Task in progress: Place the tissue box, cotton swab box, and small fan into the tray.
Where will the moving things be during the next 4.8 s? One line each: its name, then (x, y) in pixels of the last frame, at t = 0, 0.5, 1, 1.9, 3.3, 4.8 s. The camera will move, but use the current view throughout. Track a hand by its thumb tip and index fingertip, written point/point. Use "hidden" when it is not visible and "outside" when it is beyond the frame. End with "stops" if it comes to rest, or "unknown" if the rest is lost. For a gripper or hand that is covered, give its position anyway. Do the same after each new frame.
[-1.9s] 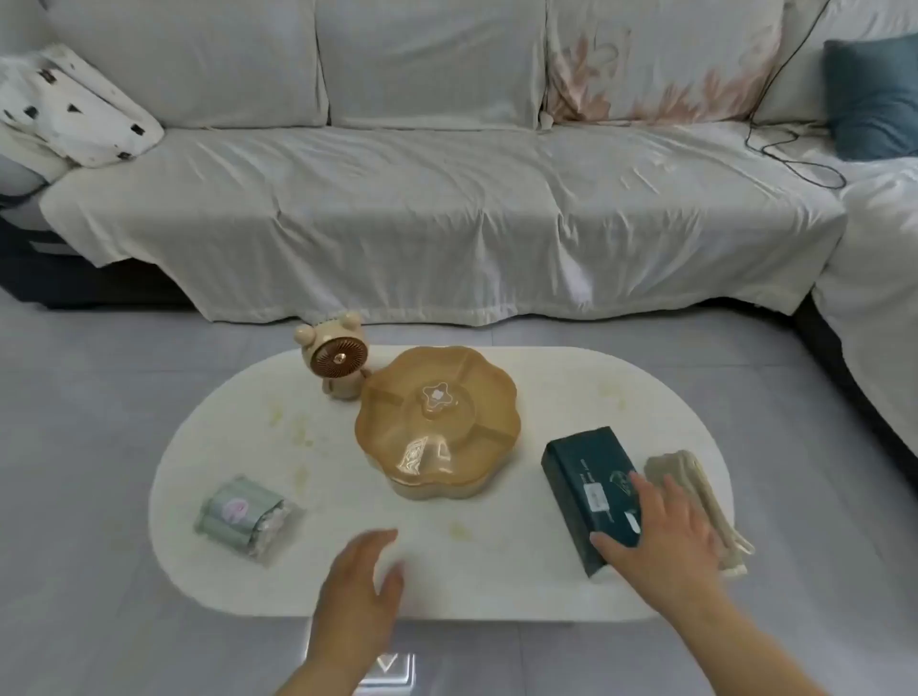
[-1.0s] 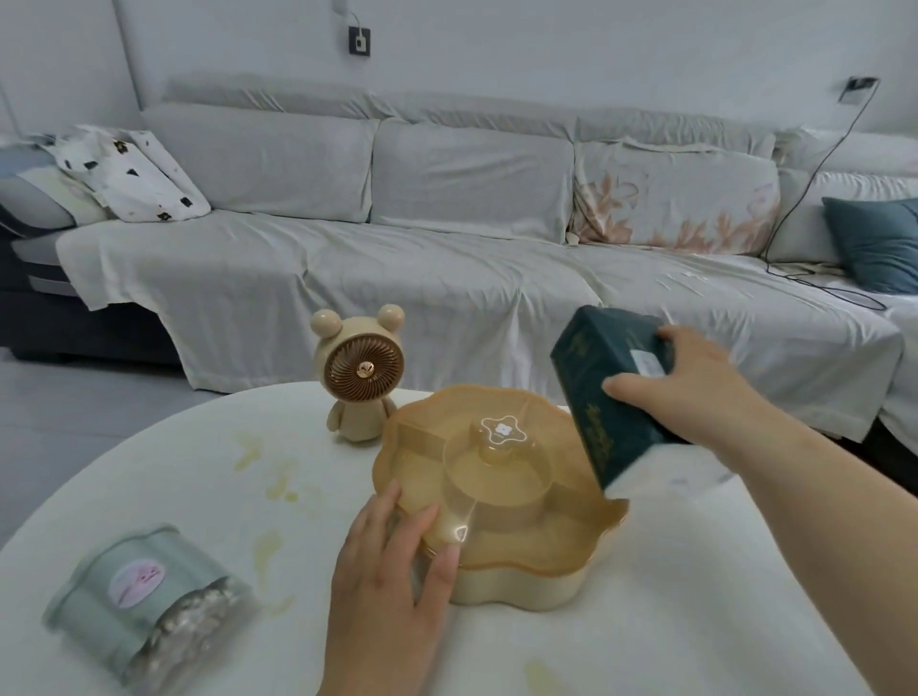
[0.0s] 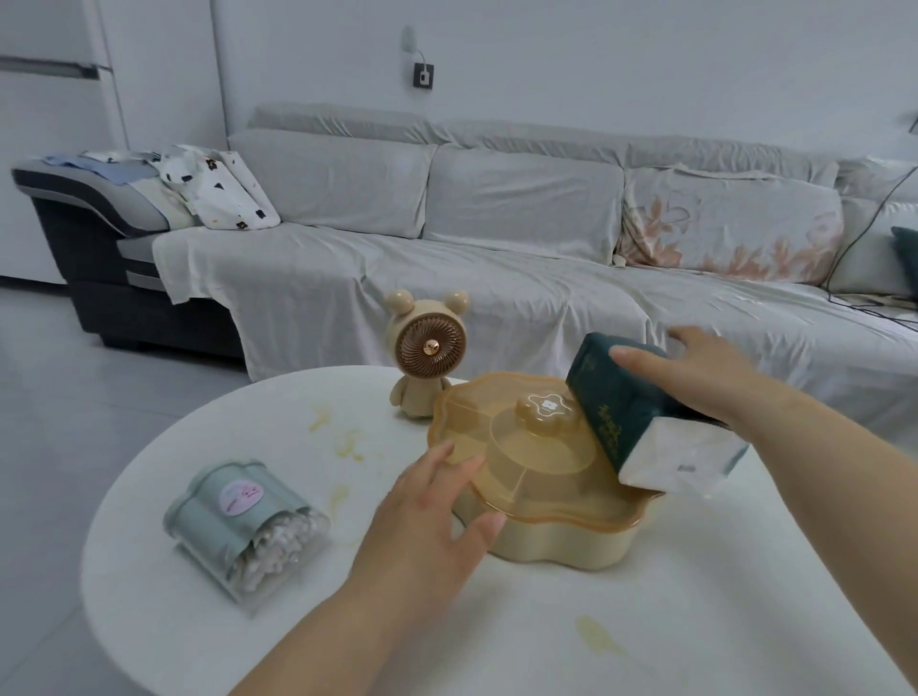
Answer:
mint green cotton swab box: (247, 527) (257, 514) (296, 483) (548, 396) (560, 398) (560, 398)
small beige bear-shaped fan: (426, 353) (426, 353) (426, 353) (426, 353) (425, 352) (471, 382)
left hand: (496, 492)/(482, 429) (284, 566)/(210, 431) (334, 541)/(260, 404) (573, 439)/(515, 327) (429, 367)/(384, 318) (472, 353)/(468, 388)
right hand: (607, 350)/(660, 331) (324, 473)/(327, 413) (305, 458)/(315, 435) (686, 366)/(708, 354) (681, 380)/(682, 366) (713, 386)/(674, 398)

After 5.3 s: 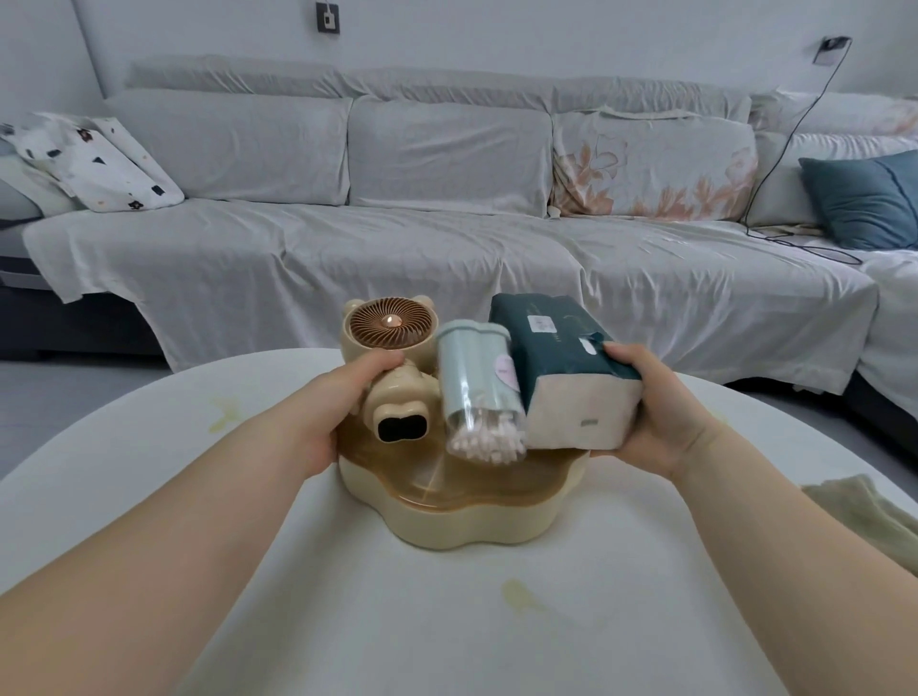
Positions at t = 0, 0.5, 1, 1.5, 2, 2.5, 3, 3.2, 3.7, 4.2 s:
dark green tissue pack: (564, 369) (569, 376) (569, 376) (570, 377) (567, 374) (542, 389) stops
mint green cotton swab box: (480, 390) (485, 422) (478, 433) (457, 452) (457, 452) (457, 452) (447, 393) (449, 373) (465, 355) (465, 355)
small beige bear-shaped fan: (393, 363) (386, 371) (374, 371) (370, 373) (371, 373) (371, 374) (366, 377) (365, 376) (369, 371) (372, 371)
flower-shaped amber lidded tray: (462, 459) (466, 469) (465, 465) (437, 472) stops
left hand: (410, 359)/(416, 386) (401, 354)/(409, 382) (385, 351)/(362, 344) (377, 353)/(378, 373) (387, 359)/(374, 363) (387, 361)/(372, 361) (384, 366)/(377, 360) (378, 359)/(373, 357) (357, 347)/(373, 349) (356, 352)/(371, 365)
right hand: (591, 351)/(564, 360) (595, 351)/(574, 364) (598, 354)/(585, 364) (599, 355)/(582, 364) (617, 320)/(620, 323) (426, 554)/(413, 381) (452, 452)/(392, 314) (457, 420)/(396, 303) (412, 365)/(405, 274) (629, 344)/(620, 367)

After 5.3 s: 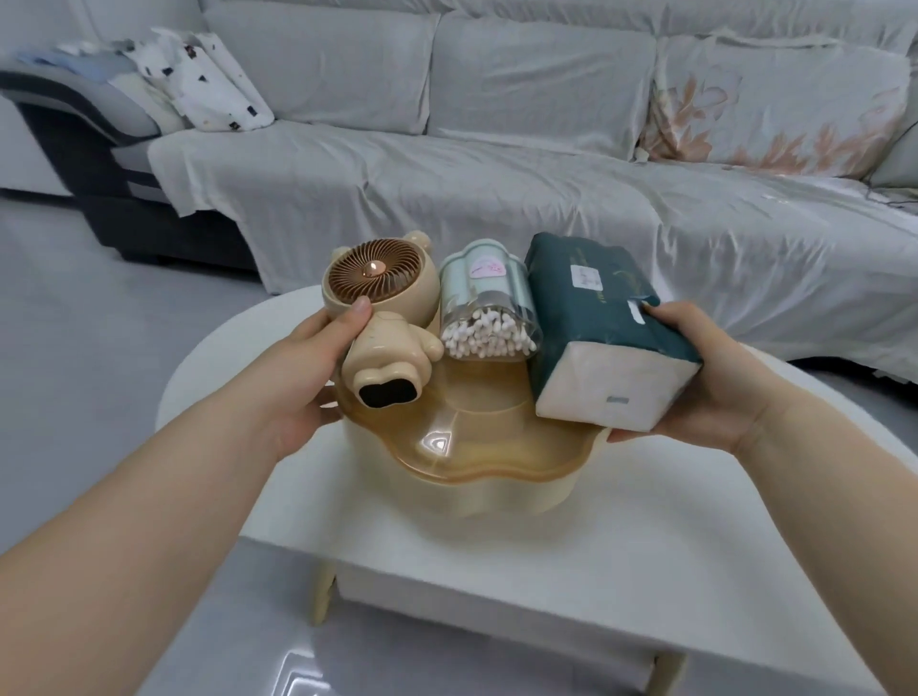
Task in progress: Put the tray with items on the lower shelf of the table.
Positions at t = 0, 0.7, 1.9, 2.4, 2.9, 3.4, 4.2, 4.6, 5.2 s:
dark green tissue pack: (605, 330) hidden outside (569, 649) (532, 594) (529, 563) (527, 571) (526, 545) (541, 559)
mint green cotton swab box: (486, 301) outside outside (491, 621) (465, 562) (470, 540) (467, 557) (468, 528) (471, 537)
small beige bear-shaped fan: (384, 314) hidden outside (424, 646) (408, 578) (418, 548) (417, 560) (424, 528) (417, 530)
flower-shaped amber lidded tray: (470, 410) outside outside (482, 691) (458, 622) (460, 592) (461, 599) (466, 564) (465, 570)
left hand: (365, 294)/(382, 307) outside outside/(318, 647) (403, 596)/(397, 571) (390, 533)/(393, 522) (408, 514)/(404, 495) (411, 533)/(390, 500) (424, 496)/(404, 468) (419, 493)/(382, 478)
right hand: (630, 315)/(593, 333) outside outside/(491, 690) (597, 622)/(566, 613) (561, 552)/(534, 550) (555, 533)/(542, 542) (529, 593)/(548, 545) (528, 541)/(545, 511) (560, 517)/(564, 511)

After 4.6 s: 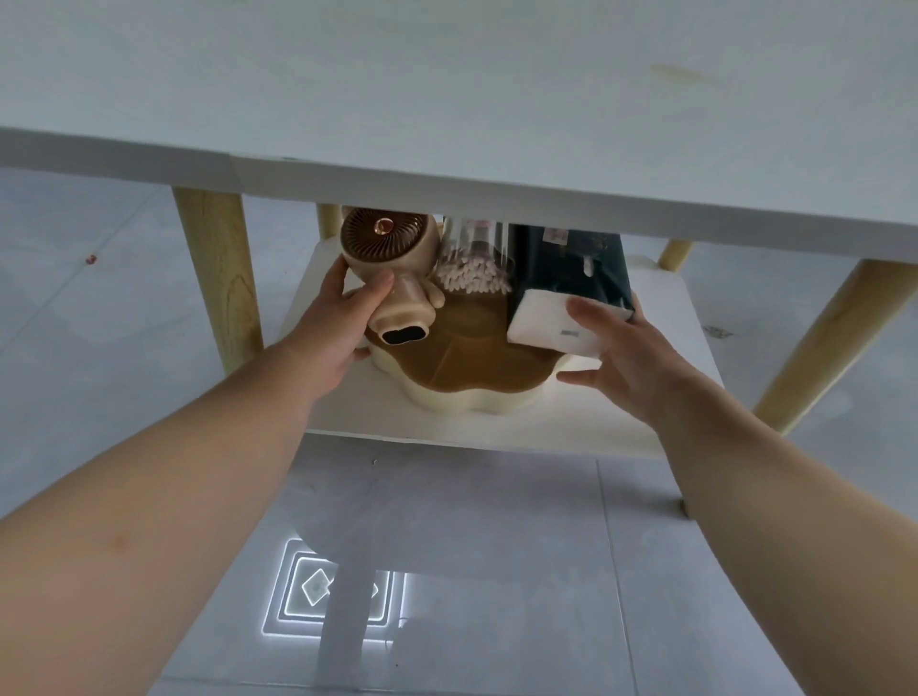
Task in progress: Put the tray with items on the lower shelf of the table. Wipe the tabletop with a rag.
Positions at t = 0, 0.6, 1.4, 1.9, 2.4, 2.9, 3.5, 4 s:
dark green tissue pack: (568, 287) (593, 305) (593, 305) (593, 305) hidden hidden hidden hidden
left hand: (391, 268)/(356, 244) (382, 261)/(325, 266) (458, 440)/(471, 467) unknown
right hand: (558, 308)/(578, 271) (605, 269)/(600, 279) (694, 326)/(689, 335) unknown

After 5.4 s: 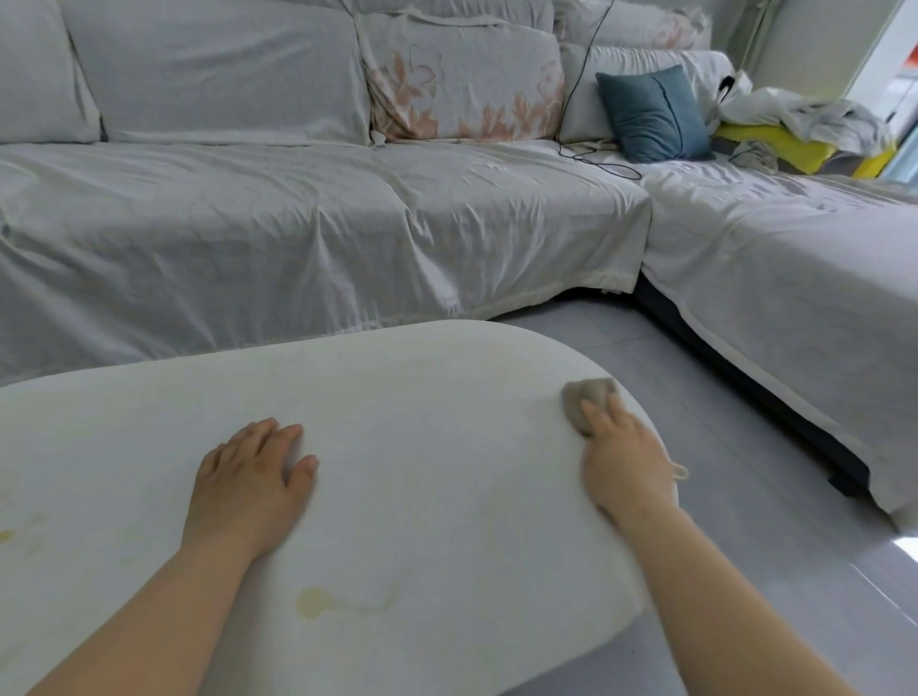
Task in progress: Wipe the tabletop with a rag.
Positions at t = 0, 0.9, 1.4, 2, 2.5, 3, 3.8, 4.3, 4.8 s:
gray-green rag: (592, 410) (468, 525) (464, 432) (269, 371) (283, 392) (320, 425) (290, 565) (324, 621) (331, 611)
left hand: (308, 444)/(297, 412) (310, 449)/(294, 419) (243, 460)/(237, 427) (247, 454)/(233, 418) (247, 454)/(232, 418) (216, 441)/(229, 450) (186, 605)/(205, 568) (181, 611)/(207, 559) (195, 589)/(211, 545)
right hand: (603, 436)/(579, 394) (472, 623)/(430, 555) (465, 467)/(436, 420) (285, 391)/(251, 368) (304, 408)/(267, 390) (340, 444)/(300, 421) (329, 623)/(277, 591) (382, 681)/(324, 666) (387, 666)/(330, 646)

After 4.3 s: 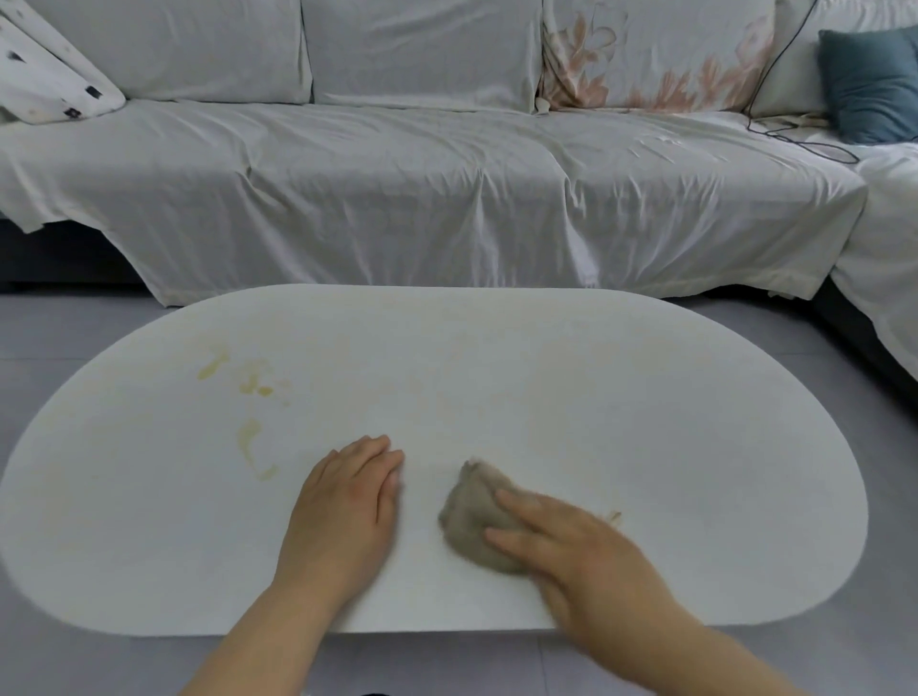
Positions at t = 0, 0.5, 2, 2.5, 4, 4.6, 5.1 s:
gray-green rag: (486, 519) (490, 514) (425, 337) (393, 396) (346, 302) (352, 306) (327, 344)
left hand: (391, 473)/(398, 445) (395, 463)/(403, 435) (377, 417)/(377, 392) (150, 456)/(166, 436) (86, 447)/(70, 419) (90, 443)/(73, 420) (80, 448)/(52, 421)
right hand: (539, 579)/(491, 552) (543, 570)/(494, 538) (443, 357)/(411, 328) (413, 420)/(373, 389) (355, 314)/(338, 294) (363, 321)/(342, 299) (340, 359)/(312, 334)

